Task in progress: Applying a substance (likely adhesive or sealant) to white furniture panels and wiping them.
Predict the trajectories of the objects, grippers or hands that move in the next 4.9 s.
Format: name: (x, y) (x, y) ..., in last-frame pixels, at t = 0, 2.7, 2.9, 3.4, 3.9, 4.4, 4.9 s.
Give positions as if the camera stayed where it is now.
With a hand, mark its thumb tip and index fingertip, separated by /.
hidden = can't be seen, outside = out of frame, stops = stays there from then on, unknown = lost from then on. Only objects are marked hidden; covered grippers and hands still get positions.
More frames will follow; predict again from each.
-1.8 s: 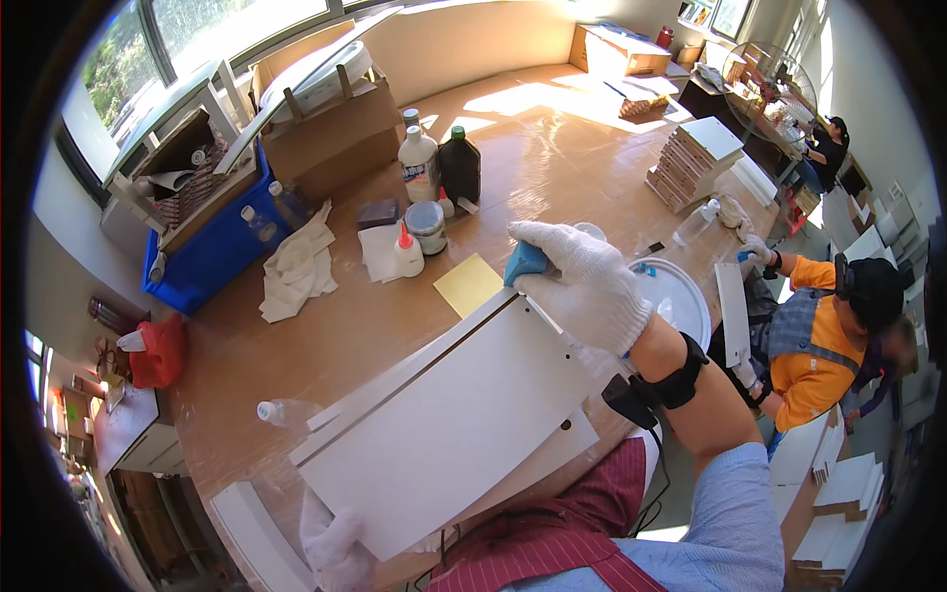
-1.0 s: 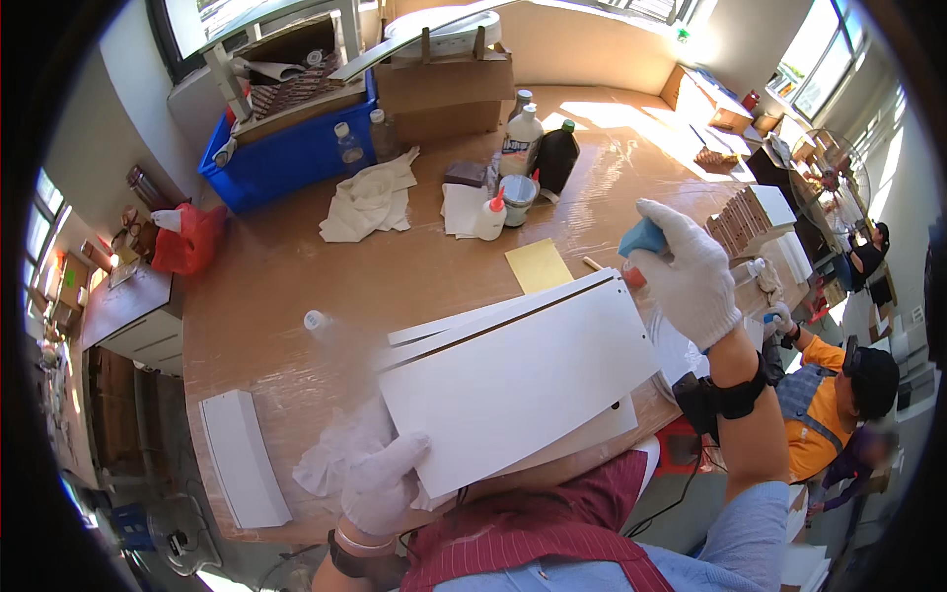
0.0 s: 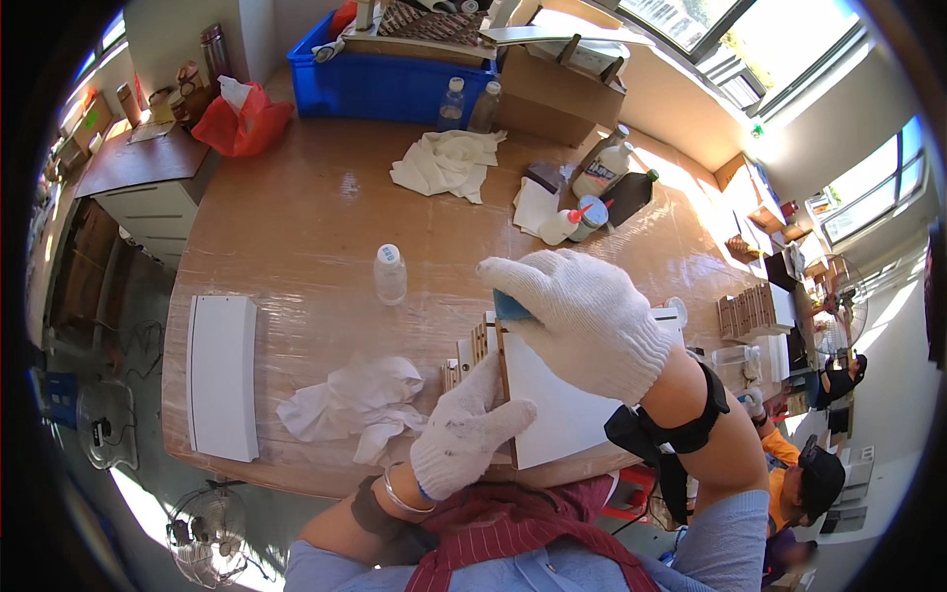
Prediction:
blue sanding block: (512, 305) (597, 319) (594, 324) (597, 324) stops
white grooved furniture panel: (565, 392) (575, 329) (574, 334) (573, 329) (581, 332) stops
left hand: (530, 406)/(532, 352) (442, 343)/(464, 322) stops
right hand: (514, 318)/(497, 272) (592, 341)/(609, 298) (583, 344)/(607, 297) (586, 345)/(609, 297) (596, 344)/(619, 306) (589, 343)/(614, 298) (592, 347)/(615, 306)

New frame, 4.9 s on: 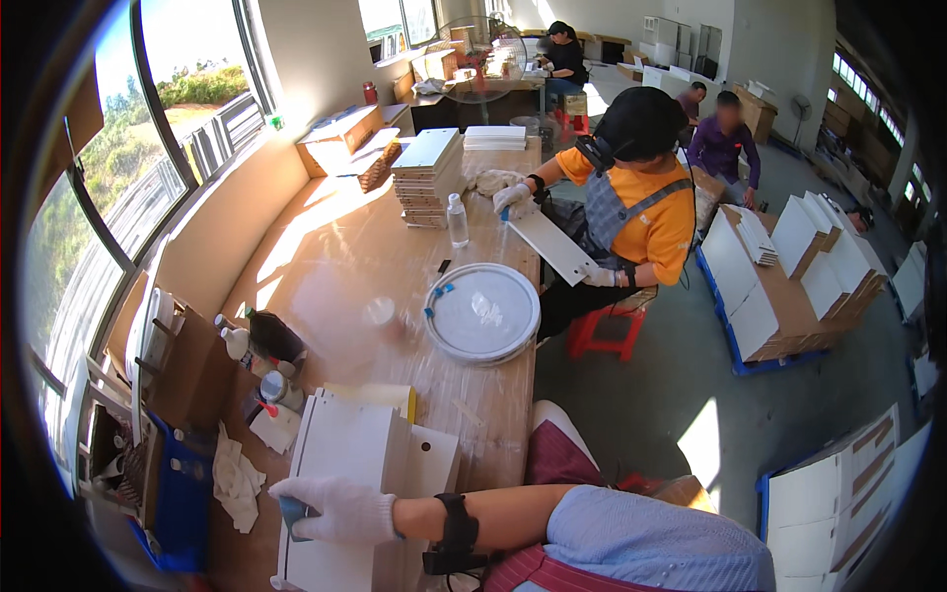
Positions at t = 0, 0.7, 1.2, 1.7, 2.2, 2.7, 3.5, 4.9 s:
blue sanding block: (293, 511) (333, 558) outside outside outside outside outside (462, 333)
white grooved furniture panel: (342, 474) (342, 509) (328, 531) (326, 520) (321, 522) (318, 527) (334, 519) (348, 514)
right hand: (303, 525)/(278, 493) (349, 564)/(295, 534) (373, 591)/outside (367, 590)/outside (346, 585)/outside outside outside (464, 337)/(465, 311)

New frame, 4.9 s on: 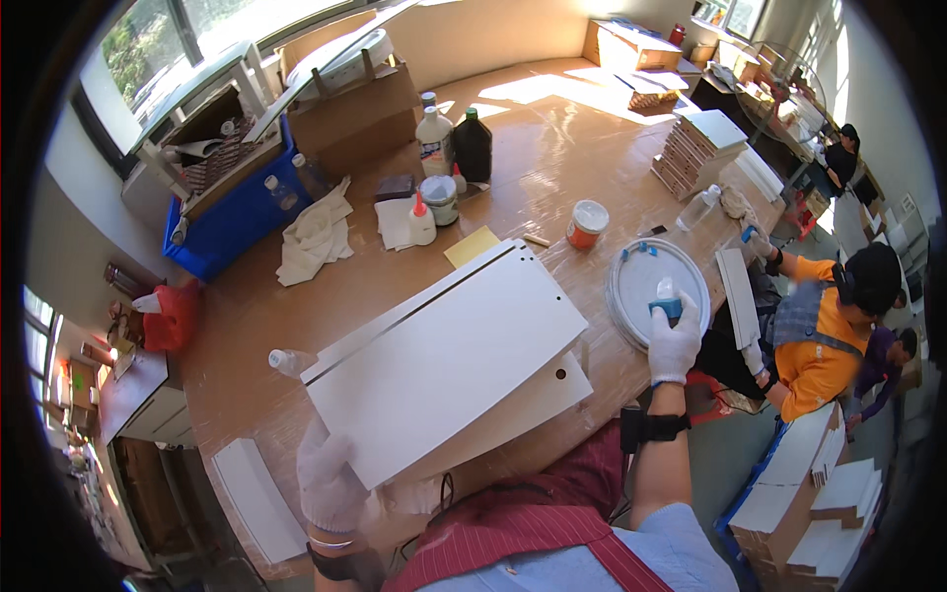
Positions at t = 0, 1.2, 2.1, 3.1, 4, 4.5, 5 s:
blue sanding block: (666, 308) hidden hidden hidden (679, 345) stops
white grooved furniture panel: (447, 366) (253, 510) (255, 500) (249, 488) stops
left hand: (344, 430)/(358, 387) (286, 552)/(280, 543) (297, 524)/(298, 537) (356, 492)/(342, 489) (366, 447)/(333, 429) (388, 409)/(363, 380) (431, 409)/(428, 371)
right hand: (665, 313)/(684, 295) (663, 320)/(672, 304) (625, 370)/(633, 369) (554, 343)/(568, 316) (589, 399)/(614, 375) (590, 403)/(614, 389) (585, 405)/(600, 381)

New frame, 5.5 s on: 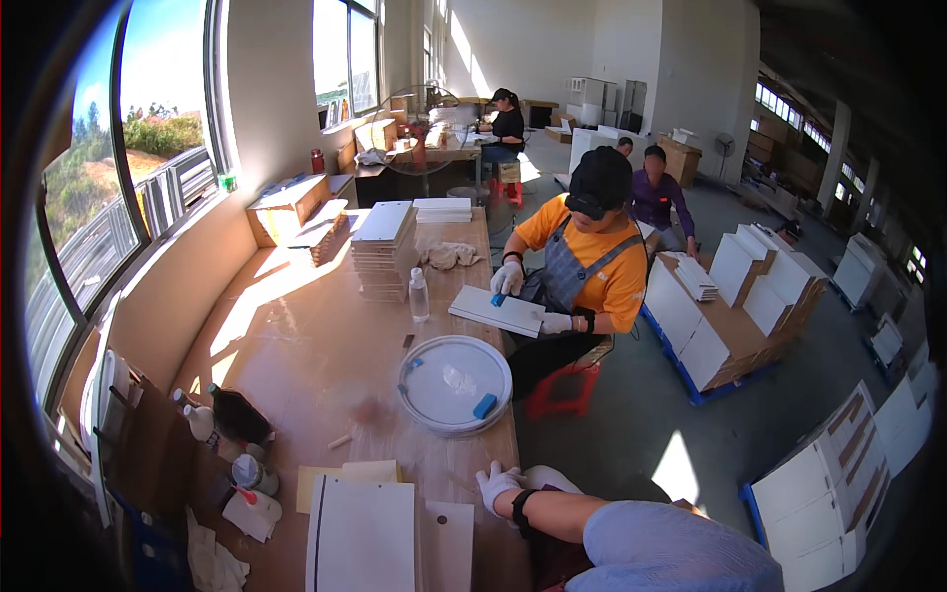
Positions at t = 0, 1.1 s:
right hand: (505, 516)/(483, 473) (388, 519)/(360, 497)

